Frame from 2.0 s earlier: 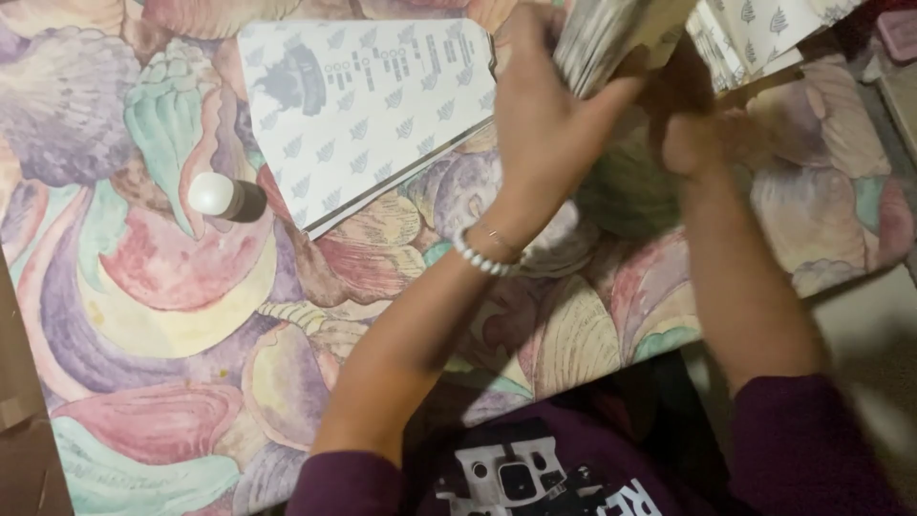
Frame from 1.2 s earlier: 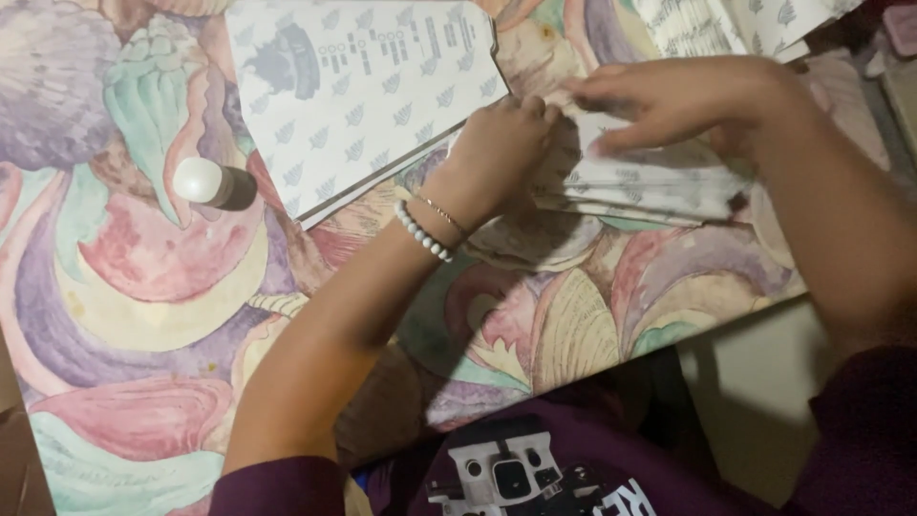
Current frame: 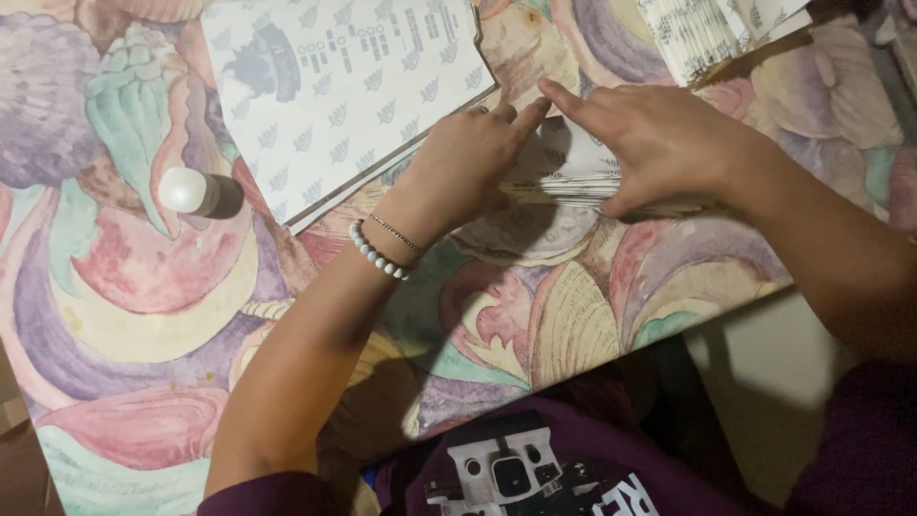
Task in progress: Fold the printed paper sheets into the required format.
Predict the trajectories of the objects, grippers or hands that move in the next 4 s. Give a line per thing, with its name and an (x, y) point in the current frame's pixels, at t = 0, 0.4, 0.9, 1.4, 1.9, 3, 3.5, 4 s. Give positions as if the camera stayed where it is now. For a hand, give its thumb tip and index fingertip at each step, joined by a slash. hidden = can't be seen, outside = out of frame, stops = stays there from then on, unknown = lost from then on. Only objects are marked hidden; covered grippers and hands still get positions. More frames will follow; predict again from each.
stack of folded printed papers: (580, 158) (594, 144) (601, 143) (584, 151) (594, 154) (635, 63) (600, 66) (572, 96)
left hand: (492, 176)/(547, 92) (538, 160)/(536, 145) (517, 174)/(537, 157) (512, 188)/(530, 118) (500, 185)/(535, 106) (628, 131)/(561, 76) (597, 111)/(570, 41) (585, 90)/(569, 58)
right hand: (603, 215)/(540, 83) (600, 193)/(588, 183) (590, 203)/(581, 200) (587, 222)/(570, 106) (574, 176)/(542, 95) (644, 102)/(642, 56) (603, 100)/(618, 40) (583, 130)/(591, 74)

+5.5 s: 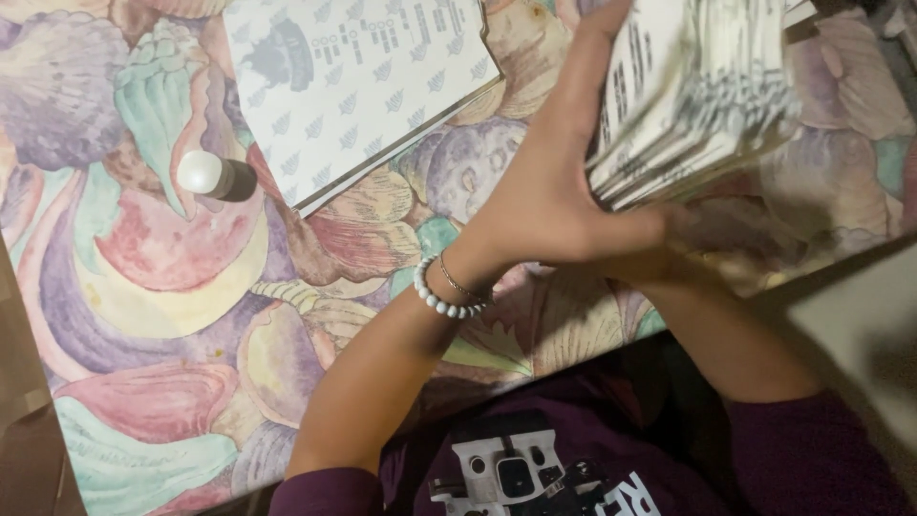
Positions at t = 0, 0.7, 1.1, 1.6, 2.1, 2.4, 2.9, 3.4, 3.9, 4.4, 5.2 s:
stack of folded printed papers: (688, 115) (502, 80) (541, 98) (520, 141) (544, 102) (640, 88) (538, 99) (504, 123) (607, 21) (566, 21) (504, 57)
bunch of flat printed paper sheets: (358, 86) (358, 86) (358, 86) (358, 86) (358, 86) (358, 86) (358, 86) (358, 86) (358, 86) (358, 86) (294, 94)
left hand: (665, 209)/(629, 2) (561, 84)/outside (609, 113)/(548, 22) (513, 133)/(519, 28) (593, 161)/(557, 4) (661, 171)/outside (593, 147)/(559, 25) (507, 29)/outside (323, 38)/outside (239, 153)/(210, 108) (309, 180)/(273, 182)
right hand: (640, 141)/(652, 166) (549, 216)/(584, 180) (542, 270)/(580, 231) (597, 181)/(578, 157) (557, 274)/(600, 59) (556, 200)/(575, 47) (586, 151)/(578, 87) (565, 101)/(546, 91) outside (459, 41)/(458, 28) (361, 121)/(341, 96)

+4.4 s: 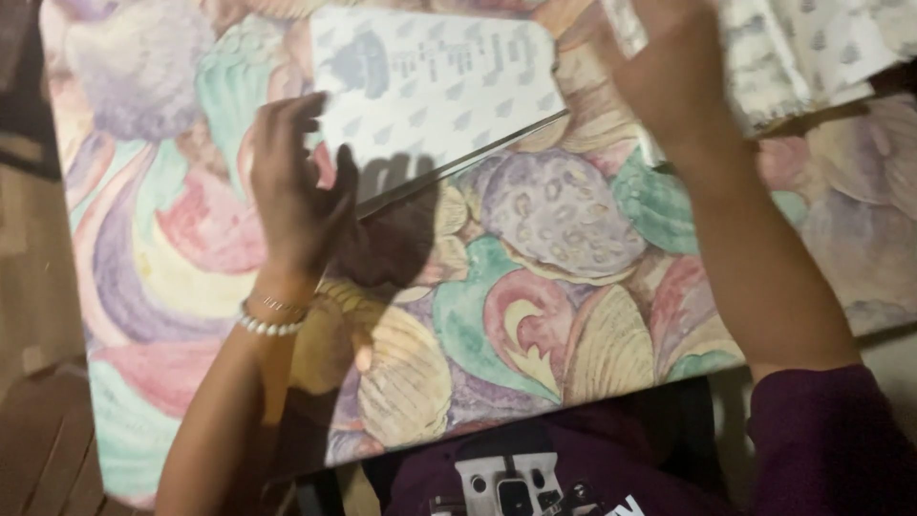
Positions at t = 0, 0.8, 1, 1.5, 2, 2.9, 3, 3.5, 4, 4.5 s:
stack of folded printed papers: (702, 64) (646, 88) stops
bunch of flat printed paper sheets: (434, 93) (411, 90) (417, 78) (411, 87) (413, 87) (415, 93) (417, 92) (453, 221) (271, 270) (364, 192)
left hand: (332, 143)/(322, 97) (386, 177)/(353, 174) (360, 182)/(384, 163) (381, 158)/(347, 134) (343, 153)/(348, 196) (370, 120)/(349, 120) (353, 112)/(311, 107) (374, 213)/(374, 191) (203, 330)/(193, 330) (263, 267)/(268, 251)
right hand: (556, 68)/(559, 56) (443, 128)/(430, 102) (456, 129)/(447, 130) (419, 148)/(420, 148) (434, 107)/(435, 87) (438, 134)/(425, 121) (439, 118)/(436, 82) (467, 314)/(437, 304) (441, 111)/(434, 100) (531, 199)/(545, 81)

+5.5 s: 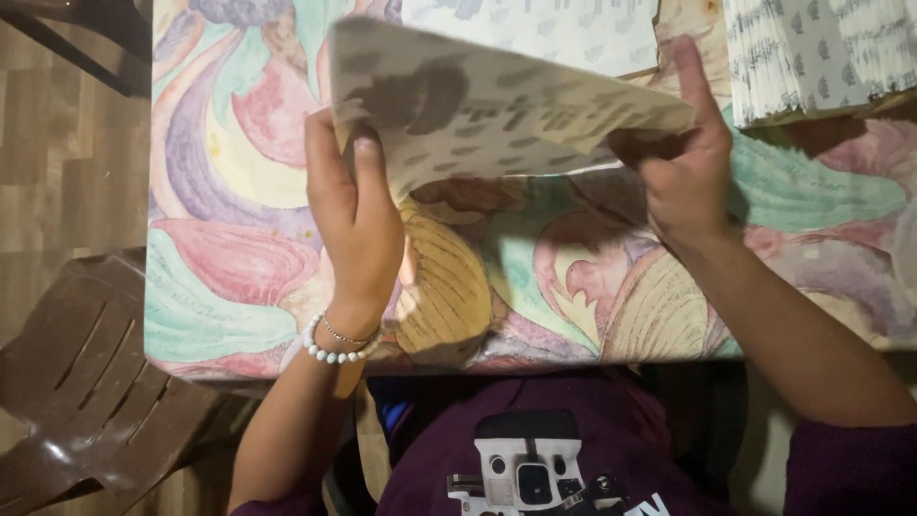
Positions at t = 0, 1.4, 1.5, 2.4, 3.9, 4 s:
bunch of flat printed paper sheets: (494, 107) (493, 77) (496, 67) (504, 78) (512, 77) (512, 74)
left hand: (359, 136)/(372, 123) (364, 106)/(367, 90) (367, 99)/(370, 83) (367, 98)/(377, 84) stops
right hand: (621, 142)/(688, 47) (613, 99)/(682, 20) (600, 109)/(675, 19) (604, 119)/(622, 77) (631, 105)/(669, 50) (632, 103)/(672, 46)

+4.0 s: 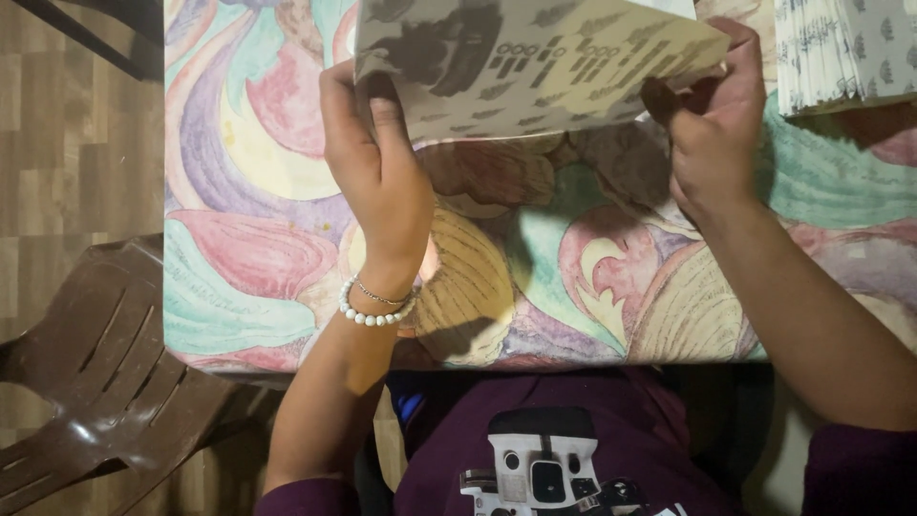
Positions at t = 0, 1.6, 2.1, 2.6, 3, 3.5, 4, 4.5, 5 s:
bunch of flat printed paper sheets: (530, 62) (514, 83) (530, 241) (533, 236) (536, 287) (549, 290) (557, 360) (540, 307) (540, 299)
left hand: (372, 86)/(384, 78) (372, 102)/(400, 106) (428, 168)/(424, 128) (462, 161)/(465, 159) (413, 229)/(443, 253) (469, 206)/(448, 227) (426, 330)/(449, 324) (450, 218)/(453, 226) (434, 221)/(441, 224)

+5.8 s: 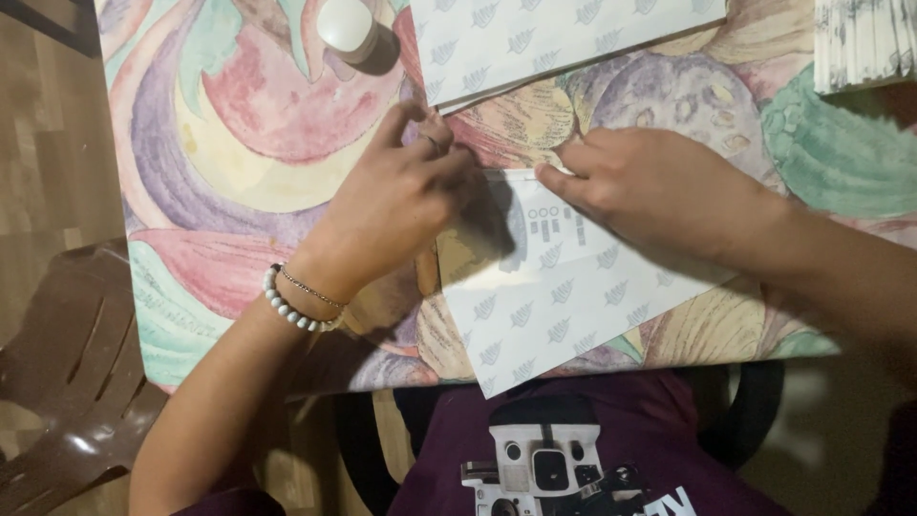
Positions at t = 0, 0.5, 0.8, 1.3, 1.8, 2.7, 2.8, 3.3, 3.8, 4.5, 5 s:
bunch of flat printed paper sheets: (566, 268) (568, 269) (565, 263) (570, 267) (576, 264) (575, 263) (574, 261) (574, 262) (577, 257) stops
left hand: (463, 196)/(451, 200) (415, 210)/(462, 176) (463, 232)/(489, 180) (453, 167)/(446, 190) (454, 172)/(447, 192) (395, 226)/(449, 162) (393, 229)/(449, 158) (438, 192)/(466, 157) (465, 166)/(468, 173) (430, 192)/(437, 178) (482, 221)/(513, 165)
right hand: (603, 180)/(539, 171) (587, 178)/(536, 167) (594, 183)/(535, 163) (601, 176)/(525, 156) (603, 191)/(511, 167) (607, 184)/(514, 167) (607, 181)/(515, 166) (615, 179)/(513, 164) (628, 180)/(554, 157) (620, 174)/(540, 156) (643, 176)/(576, 150)

